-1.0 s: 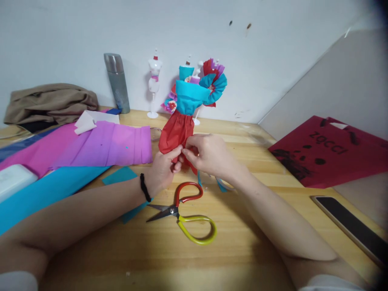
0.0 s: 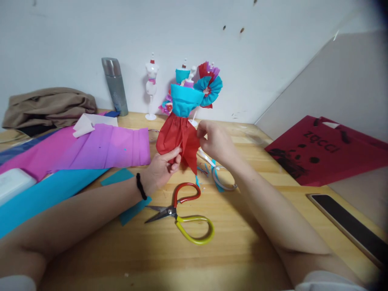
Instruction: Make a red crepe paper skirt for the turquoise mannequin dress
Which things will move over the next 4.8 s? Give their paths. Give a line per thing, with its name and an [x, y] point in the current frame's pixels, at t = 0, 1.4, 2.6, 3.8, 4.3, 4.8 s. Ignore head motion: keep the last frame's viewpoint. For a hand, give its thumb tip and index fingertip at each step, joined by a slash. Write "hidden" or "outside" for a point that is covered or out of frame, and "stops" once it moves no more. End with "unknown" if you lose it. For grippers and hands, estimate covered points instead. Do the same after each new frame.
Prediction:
right hand: [203, 138]/[195, 138] [185, 146]/[184, 151] [184, 147]/[185, 151] [189, 144]/[186, 148] [185, 145]/[176, 151] [186, 142]/[183, 153]

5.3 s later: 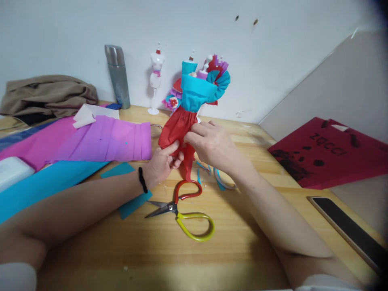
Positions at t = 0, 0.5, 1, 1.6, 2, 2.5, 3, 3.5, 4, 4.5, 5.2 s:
right hand: [193, 137]/[187, 146] [193, 137]/[186, 143] [189, 138]/[185, 144] [186, 141]/[184, 146] [184, 144]/[180, 147] [184, 145]/[175, 143] [185, 147]/[190, 149] [188, 149]/[189, 153] stops

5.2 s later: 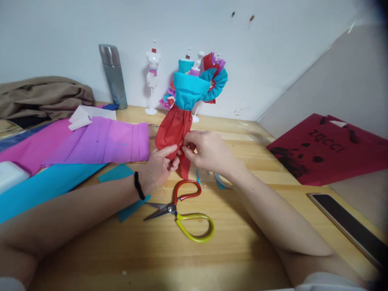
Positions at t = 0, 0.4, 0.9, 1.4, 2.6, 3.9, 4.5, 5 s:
right hand: [186, 148]/[187, 152] [186, 146]/[185, 151] [183, 147]/[183, 152] [182, 149]/[181, 154] [181, 151]/[182, 157] [184, 157]/[178, 157] [185, 150]/[174, 142] [186, 153]/[178, 154]

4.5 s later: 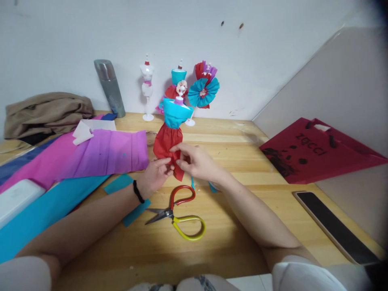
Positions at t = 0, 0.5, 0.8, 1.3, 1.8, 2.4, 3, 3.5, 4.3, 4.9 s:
left hand: [174, 159]/[170, 156] [174, 159]/[171, 156] [173, 158]/[170, 159] [176, 156]/[170, 161] stops
right hand: [180, 162]/[170, 155] [181, 164]/[174, 165] [181, 168]/[181, 172] [181, 153]/[194, 159] [181, 154]/[192, 160] [180, 159]/[189, 164] [176, 163]/[180, 165] [175, 165]/[181, 166] [163, 172]/[162, 175] [179, 164]/[184, 162]

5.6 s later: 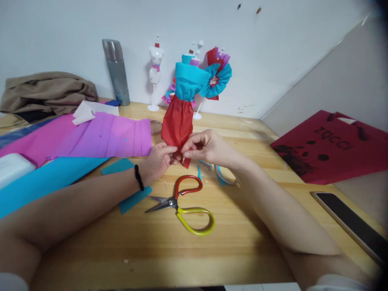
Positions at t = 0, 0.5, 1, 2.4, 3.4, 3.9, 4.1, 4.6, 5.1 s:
left hand: [180, 149]/[180, 149] [180, 148]/[175, 152] [176, 149]/[170, 149] [179, 148]/[173, 149] [185, 149]/[180, 148] stops
right hand: [182, 157]/[183, 158] [187, 157]/[178, 163] [194, 149]/[186, 154] [192, 143]/[180, 141] [190, 138]/[181, 140] [185, 146]/[177, 142] [186, 147]/[178, 144] [186, 145]/[180, 143] [186, 149]/[179, 149]

